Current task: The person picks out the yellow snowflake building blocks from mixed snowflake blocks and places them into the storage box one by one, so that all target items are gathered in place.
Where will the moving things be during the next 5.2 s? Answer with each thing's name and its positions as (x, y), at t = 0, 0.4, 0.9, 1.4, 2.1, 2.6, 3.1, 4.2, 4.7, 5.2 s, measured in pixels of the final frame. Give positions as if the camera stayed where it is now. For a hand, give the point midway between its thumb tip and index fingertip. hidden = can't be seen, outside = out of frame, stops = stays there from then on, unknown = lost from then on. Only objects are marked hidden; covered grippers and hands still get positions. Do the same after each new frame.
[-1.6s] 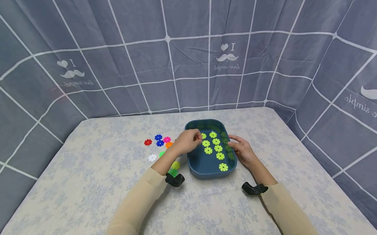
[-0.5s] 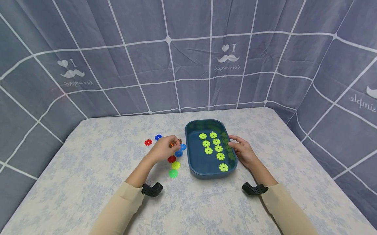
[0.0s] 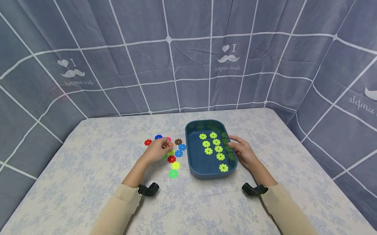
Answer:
yellow snowflake block: (171, 153) (171, 153) (171, 151) (171, 151) (171, 151) (172, 149) (175, 145) (190, 141) (198, 143) (205, 145)
left hand: (170, 148) (166, 149) (168, 152) (168, 153) (167, 151) (168, 150) (171, 145) (186, 141) (195, 143) (202, 144)

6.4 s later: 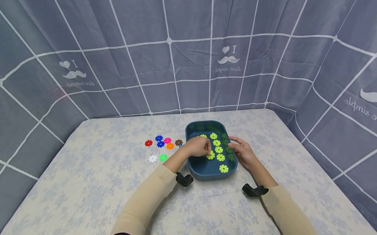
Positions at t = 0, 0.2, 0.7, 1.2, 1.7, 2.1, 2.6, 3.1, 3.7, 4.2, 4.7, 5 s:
left hand: (208, 154) (208, 156) (208, 159) (208, 159) (208, 158) (208, 157) (205, 150) (196, 146) (182, 148) (176, 155) (174, 162) (174, 163)

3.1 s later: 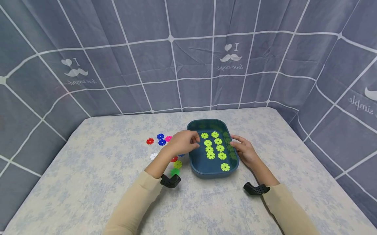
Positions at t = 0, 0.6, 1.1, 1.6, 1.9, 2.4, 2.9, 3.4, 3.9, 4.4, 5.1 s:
yellow snowflake block: (177, 164) (177, 164) (177, 164) (177, 164) (177, 164) (178, 165) (178, 165) (178, 164) (176, 165) (173, 157) (180, 150)
left hand: (197, 145) (183, 146) (177, 154) (175, 160) (175, 162) (177, 164) (177, 166) (176, 164) (174, 164) (171, 156) (178, 149)

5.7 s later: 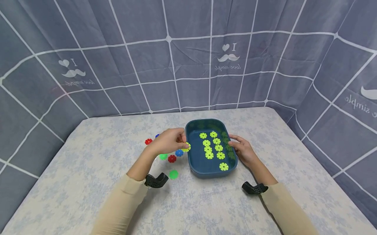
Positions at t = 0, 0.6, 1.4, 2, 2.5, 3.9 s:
yellow snowflake block: (186, 147) (198, 149) (206, 155) (213, 157) (213, 160) (214, 165)
left hand: (185, 146) (196, 148) (206, 153) (213, 156) (213, 158) (214, 163)

